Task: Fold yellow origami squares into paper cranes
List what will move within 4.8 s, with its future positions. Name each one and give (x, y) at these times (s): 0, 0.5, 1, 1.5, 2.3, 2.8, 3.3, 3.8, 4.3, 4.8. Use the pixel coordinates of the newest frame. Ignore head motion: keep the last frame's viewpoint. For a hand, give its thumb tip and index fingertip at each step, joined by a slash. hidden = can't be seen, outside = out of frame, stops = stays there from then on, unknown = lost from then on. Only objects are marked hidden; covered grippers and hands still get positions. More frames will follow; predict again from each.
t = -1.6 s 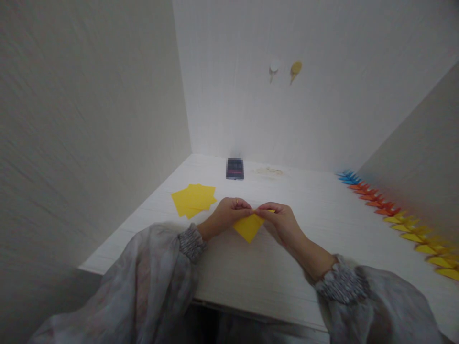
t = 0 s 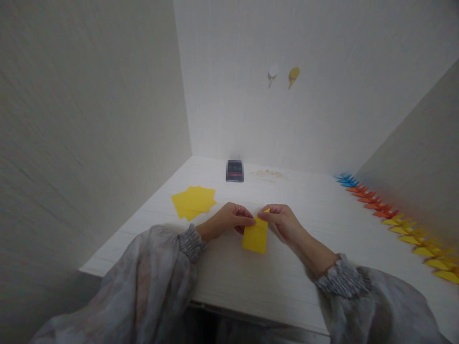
folded yellow origami paper: (255, 236) (252, 202) (253, 216) (252, 214) (251, 218) (248, 219) (249, 217) (248, 216) (247, 217) (246, 222)
left hand: (257, 223)/(253, 223) (248, 202)/(247, 202) (251, 207)/(251, 198) (252, 212)/(248, 201) (250, 208)/(245, 200) (248, 208)/(243, 199) (248, 205)/(243, 197) (247, 203)/(241, 196) (249, 205)/(241, 196) (251, 209)/(244, 200)
right hand: (257, 214)/(259, 217) (253, 213)/(251, 208) (266, 214)/(254, 207) (264, 204)/(260, 199) (258, 210)/(255, 212) (257, 214)/(250, 212) (261, 213)/(254, 209) (260, 214)/(249, 213) (262, 213)/(252, 210) (252, 213)/(251, 216)

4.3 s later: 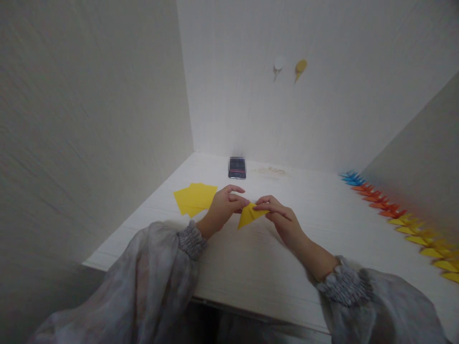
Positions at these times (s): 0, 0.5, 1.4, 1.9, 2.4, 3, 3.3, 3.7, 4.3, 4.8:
left hand: (251, 202)/(243, 193) (253, 207)/(247, 197) (254, 209)/(247, 197) (251, 203)/(244, 194) (254, 212)/(247, 196) (252, 208)/(241, 195) (249, 204)/(237, 191) (247, 201)/(235, 189) (250, 203)/(240, 193) (255, 211)/(252, 201)
right hand: (264, 211)/(255, 208) (254, 211)/(253, 213) (254, 211)/(254, 215) (254, 211)/(255, 215) (252, 213)/(253, 217) (257, 212)/(255, 219) (262, 209)/(264, 219) (267, 204)/(267, 212) (260, 209)/(260, 204) (261, 211)/(260, 207)

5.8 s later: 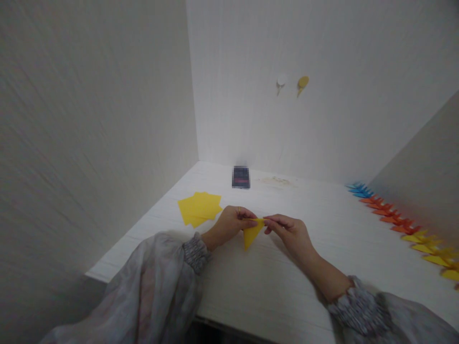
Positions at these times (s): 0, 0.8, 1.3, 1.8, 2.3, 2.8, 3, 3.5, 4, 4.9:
folded yellow origami paper: (252, 232) (254, 234) (250, 237) (249, 236) (253, 230) (252, 237) (252, 232) (250, 229) (255, 228) (256, 220)
left hand: (258, 224)/(257, 222) (261, 224)/(260, 224) (262, 225)/(260, 225) (260, 224)/(258, 224) (257, 220)/(256, 223) (257, 224)/(256, 227) (255, 222)/(254, 224) (253, 218)/(252, 220) (255, 215)/(253, 206) (256, 216)/(254, 218)
right hand: (266, 221)/(263, 222) (267, 221)/(264, 226) (263, 223)/(262, 226) (263, 221)/(261, 226) (263, 219)/(263, 224) (262, 225)/(262, 233) (266, 222)/(265, 229) (264, 219)/(263, 220) (264, 220)/(263, 225) (256, 224)/(251, 219)

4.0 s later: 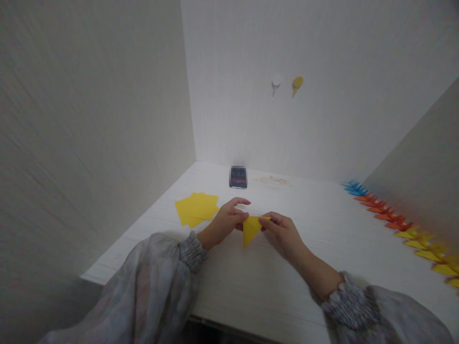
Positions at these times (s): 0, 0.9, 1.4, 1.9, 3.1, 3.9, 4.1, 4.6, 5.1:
folded yellow origami paper: (252, 227) (253, 219) (253, 219) (256, 220) (264, 229) (259, 227) (255, 229) (254, 229) (256, 234)
left hand: (252, 214)/(250, 206) (253, 216)/(251, 217) (255, 216)/(254, 217) (253, 213)/(250, 213) (257, 215)/(260, 223) (255, 215)/(254, 217) (254, 217)/(254, 218) (257, 222)/(252, 212) (258, 224)/(249, 211)
right hand: (261, 219)/(260, 224) (253, 223)/(248, 218) (253, 223)/(249, 219) (257, 222)/(254, 213) (266, 228)/(258, 224) (269, 216)/(263, 211) (258, 217)/(255, 219) (256, 219)/(254, 222) (258, 221)/(256, 225)

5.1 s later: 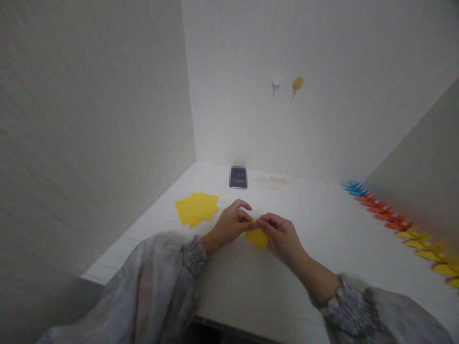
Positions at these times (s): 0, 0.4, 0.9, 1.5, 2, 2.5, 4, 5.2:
folded yellow origami paper: (257, 235) (252, 230) (251, 233) (258, 231) (256, 240) (261, 234) (254, 224) (257, 214)
left hand: (259, 225)/(250, 211) (254, 217)/(245, 207) (254, 220)/(246, 208) (258, 224)/(248, 208) (262, 236)/(253, 216) (264, 238)/(253, 219) (255, 218)/(247, 210) (252, 217)/(256, 210)
right hand: (259, 221)/(257, 225) (259, 219)/(258, 226) (258, 220)/(258, 225) (261, 219)/(261, 225) (255, 222)/(257, 228) (263, 217)/(264, 224) (261, 217)/(258, 213) (263, 218)/(261, 214)

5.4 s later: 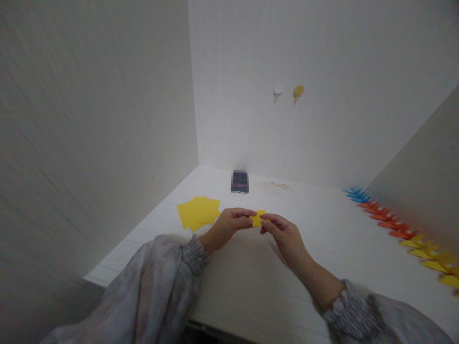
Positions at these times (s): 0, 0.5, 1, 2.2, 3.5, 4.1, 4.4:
folded yellow origami paper: (257, 219) (257, 218) (257, 219) (257, 225) (254, 233) stops
right hand: (264, 222)/(261, 218) (265, 221)/(261, 217) (262, 224)/(260, 216) (261, 224)/(260, 226) (260, 226)/(259, 227) (259, 229)/(252, 222) (261, 227)/(254, 221)

